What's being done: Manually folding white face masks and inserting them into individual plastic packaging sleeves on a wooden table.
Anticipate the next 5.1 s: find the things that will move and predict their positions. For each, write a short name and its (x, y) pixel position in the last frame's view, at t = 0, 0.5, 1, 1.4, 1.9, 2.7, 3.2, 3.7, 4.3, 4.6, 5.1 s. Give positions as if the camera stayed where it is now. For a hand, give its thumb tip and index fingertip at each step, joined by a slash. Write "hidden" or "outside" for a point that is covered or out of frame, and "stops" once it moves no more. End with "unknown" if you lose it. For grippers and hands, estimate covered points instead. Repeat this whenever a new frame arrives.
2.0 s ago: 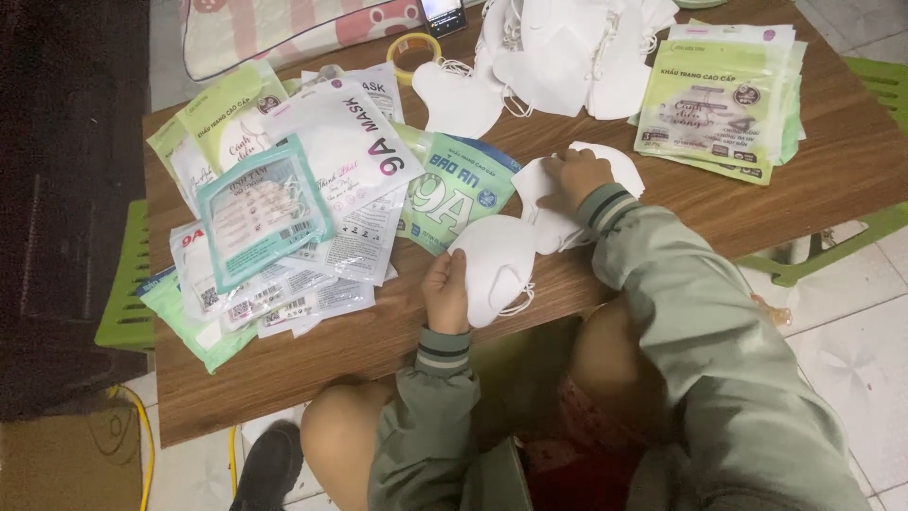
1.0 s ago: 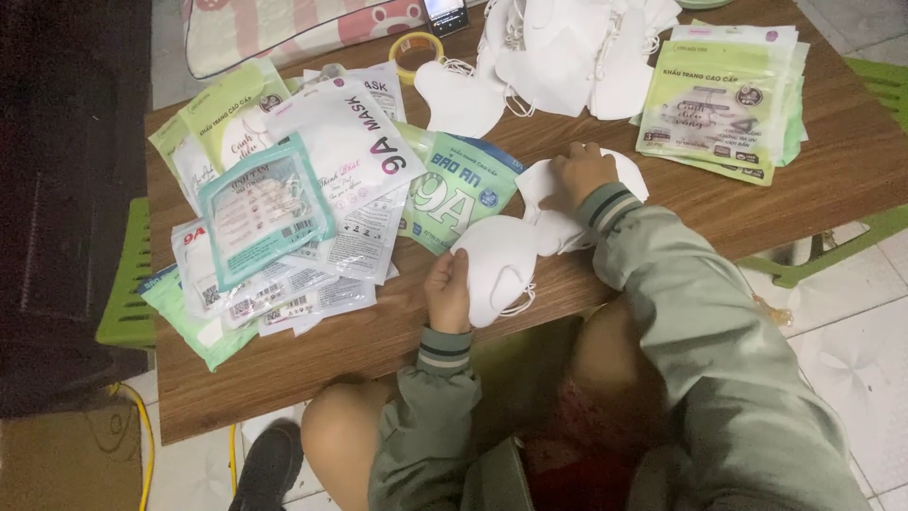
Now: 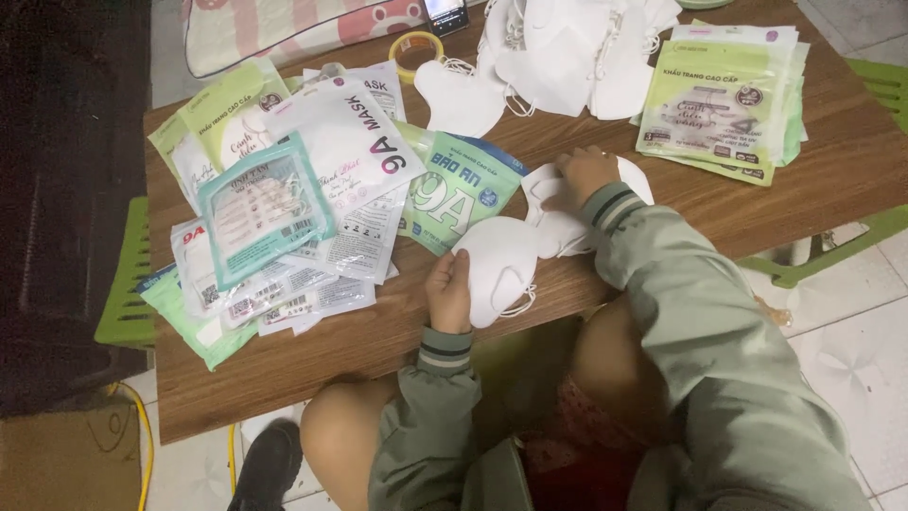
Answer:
stack of white face masks: (498, 267) (498, 268) (496, 266) (487, 277) (498, 286) (499, 280) (501, 273) stops
white face mask: (559, 196) (556, 197) (541, 175) (523, 267) (514, 277) (507, 271) (505, 266) hidden hidden hidden hidden
white face mask: hidden hidden hidden hidden hidden hidden hidden (577, 184) (564, 199) stops
left hand: (460, 249)/(469, 247) (459, 250)/(469, 248) (458, 248)/(467, 247) (461, 249)/(467, 247) (478, 253)/(486, 251) (471, 252)/(481, 250) (474, 252)/(457, 229) (477, 260)/(481, 247) stops
right hand: (544, 203)/(562, 174) (551, 204)/(556, 177) (555, 151)/(560, 145) (507, 251)/(496, 233) (494, 259)/(483, 236) (496, 235)/(496, 228) (491, 239)/(489, 214) (518, 209)/(518, 191) (551, 208)/(564, 162) (553, 203)/(562, 161) (570, 164)/(568, 156)

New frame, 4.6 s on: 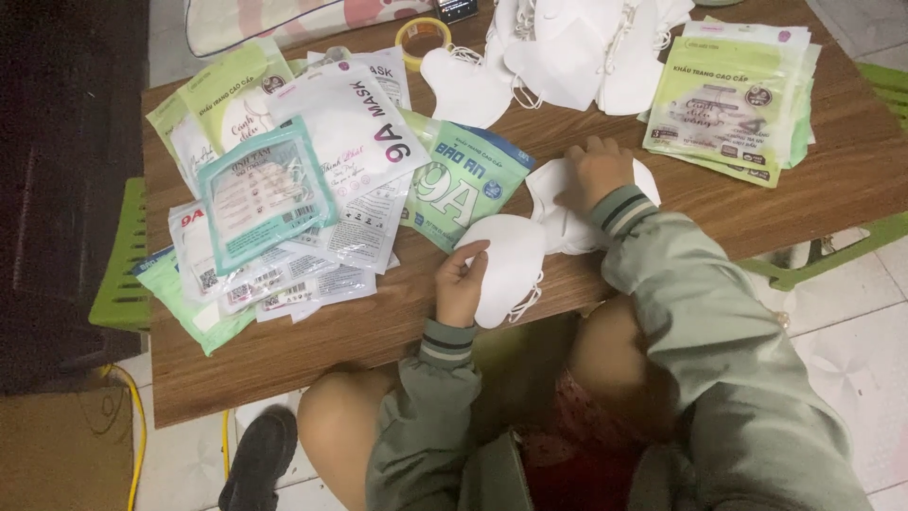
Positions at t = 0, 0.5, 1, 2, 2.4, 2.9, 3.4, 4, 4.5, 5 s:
stack of white face masks: (506, 265) (502, 264) (495, 280) (506, 264) (507, 264) (507, 264) (508, 265) (506, 264) (501, 287) (508, 285)
white face mask: (569, 194) (563, 193) (526, 210) hidden hidden hidden hidden hidden hidden hidden
white face mask: hidden hidden hidden (551, 185) (552, 185) (553, 183) (556, 180) (563, 145) (523, 257) (517, 277)
left hand: (481, 254)/(486, 242) (479, 250)/(484, 240) (467, 237)/(480, 234) (473, 238)/(483, 247) (474, 238)/(484, 247) (474, 239)/(484, 244) (475, 239)/(484, 245) (471, 239)/(478, 240) (474, 241)/(479, 239) (486, 246)/(497, 247)
right hand: (559, 199)/(570, 157) (578, 160)/(576, 152) (547, 154)/(542, 150) (563, 195)/(576, 149) (561, 196)/(568, 159) (560, 195)/(570, 151) (562, 193)/(572, 134) (583, 123)/(583, 114) (506, 230)/(496, 217) (499, 246)/(488, 234)

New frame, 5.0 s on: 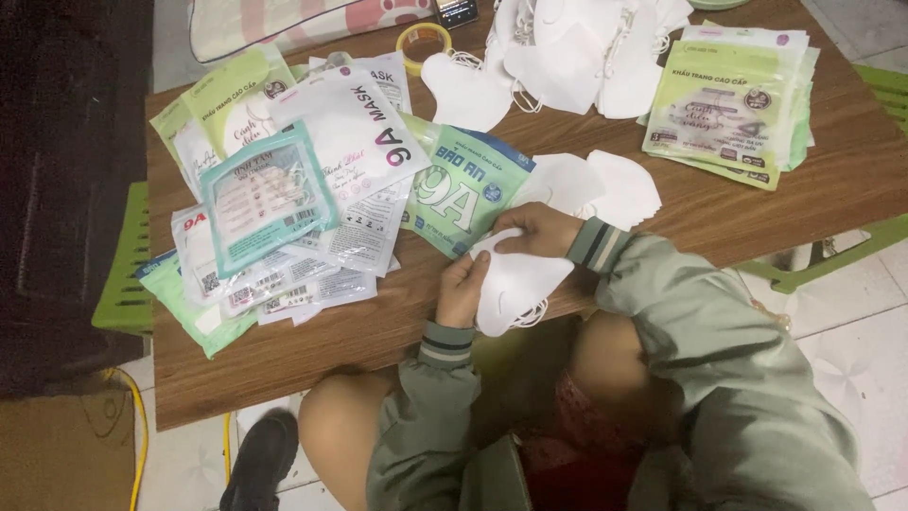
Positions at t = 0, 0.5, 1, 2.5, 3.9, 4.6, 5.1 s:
stack of white face masks: (506, 288) (507, 286) (509, 269) (508, 268) (483, 251) (483, 263) (482, 251)
white face mask: (556, 185) (556, 185) (547, 192) (539, 159) hidden hidden hidden
left hand: (485, 249)/(496, 250) (483, 250)/(491, 248) (474, 245)/(479, 243) (473, 246)/(479, 243) (456, 242)/(454, 240) (454, 252)/(452, 250) (451, 234)/(455, 251)
right hand: (497, 249)/(487, 237) (488, 241)/(487, 231) (544, 208)/(554, 162) (582, 127)/(585, 121) (473, 67)/(457, 29) outside (547, 174)/(548, 149)

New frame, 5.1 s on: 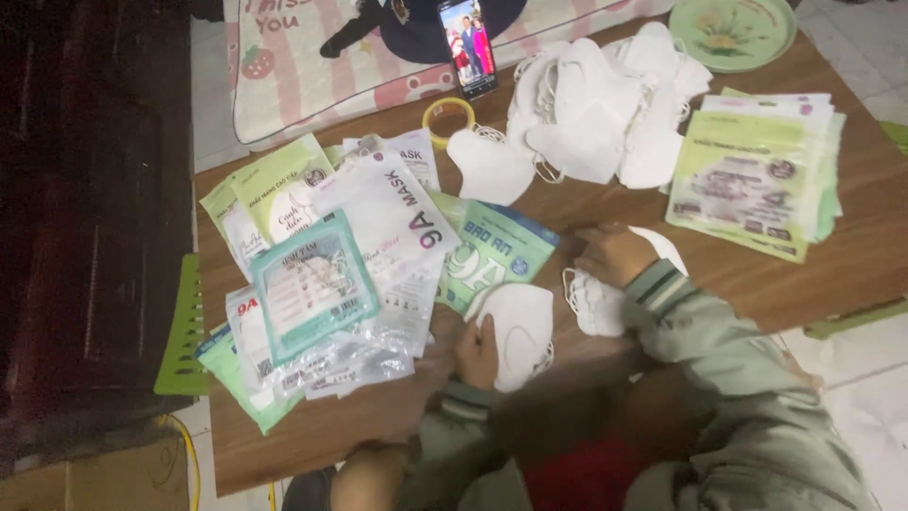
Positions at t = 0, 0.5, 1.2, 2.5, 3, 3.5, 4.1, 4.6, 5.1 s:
stack of white face masks: (516, 332) (519, 348) (518, 351) (496, 326) (487, 339) (494, 339) (499, 335) stops
white face mask: hidden (609, 267) (609, 267) (585, 246) (536, 305) (509, 335) hidden hidden hidden
left hand: (486, 317)/(490, 331) (490, 325)/(495, 325) (488, 330)/(486, 324) (469, 306)/(480, 307) (467, 306)/(476, 304) (472, 312)/(479, 307) stops
right hand: (577, 259)/(577, 232) (592, 283)/(594, 239) (589, 267)/(617, 220) (604, 208)/(604, 200) (543, 258)/(541, 248) (506, 295)/(506, 288) (568, 241)/(592, 201) (570, 256)/(606, 195) (574, 250)/(610, 198)

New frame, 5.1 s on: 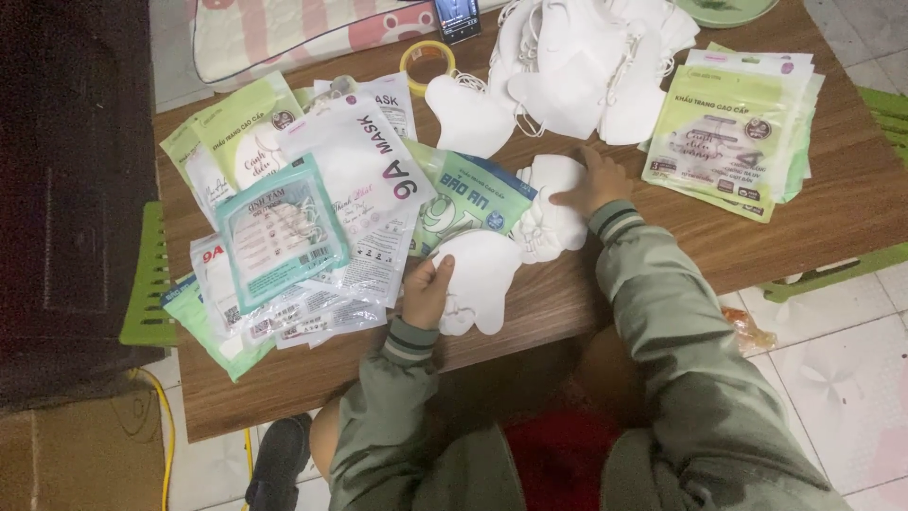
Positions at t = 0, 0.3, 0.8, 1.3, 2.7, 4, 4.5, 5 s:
white face mask: (558, 194) (560, 194) (558, 180) (487, 267) hidden hidden hidden hidden
right hand: (547, 197)/(586, 147) (552, 190)/(580, 147) (557, 169)/(565, 153) (475, 258)/(478, 235) (554, 180)/(570, 153) (579, 160)/(588, 144) (575, 156)/(627, 120) (565, 159)/(567, 144)

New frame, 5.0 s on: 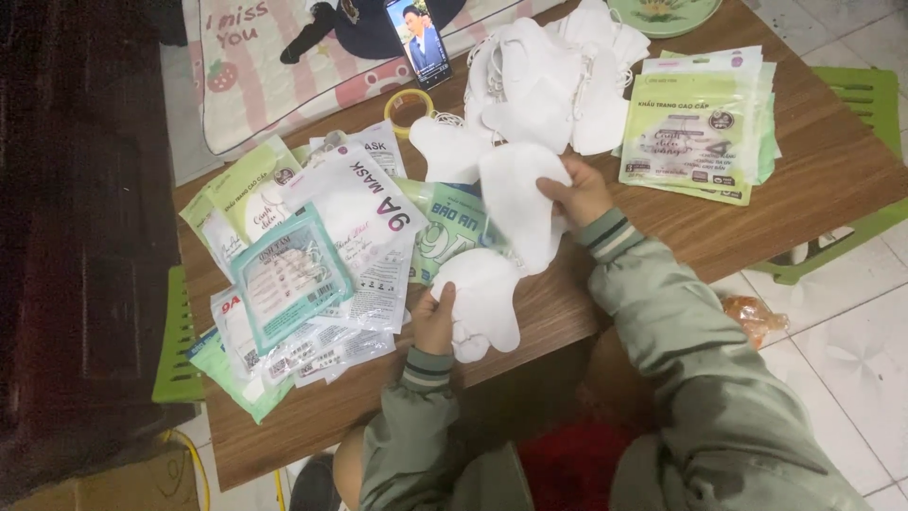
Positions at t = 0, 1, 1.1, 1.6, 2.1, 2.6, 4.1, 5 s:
stack of white face masks: (475, 301) (490, 338) (507, 336) (498, 323) (487, 305) (484, 299) (497, 290) (504, 307)
left hand: (449, 285)/(448, 279) (464, 312)/(453, 290) (480, 323)/(485, 313) (488, 329)/(478, 293) (475, 319)/(462, 300) (509, 311)/(467, 282) (510, 313)/(485, 297) (521, 313)/(471, 272)
right hand: (538, 179)/(539, 165) (525, 308)/(485, 293) (520, 306)/(495, 294) (502, 307)/(490, 295) (503, 325)/(486, 293) (504, 319)/(491, 301) (519, 306)/(515, 287) (524, 313)/(518, 299)

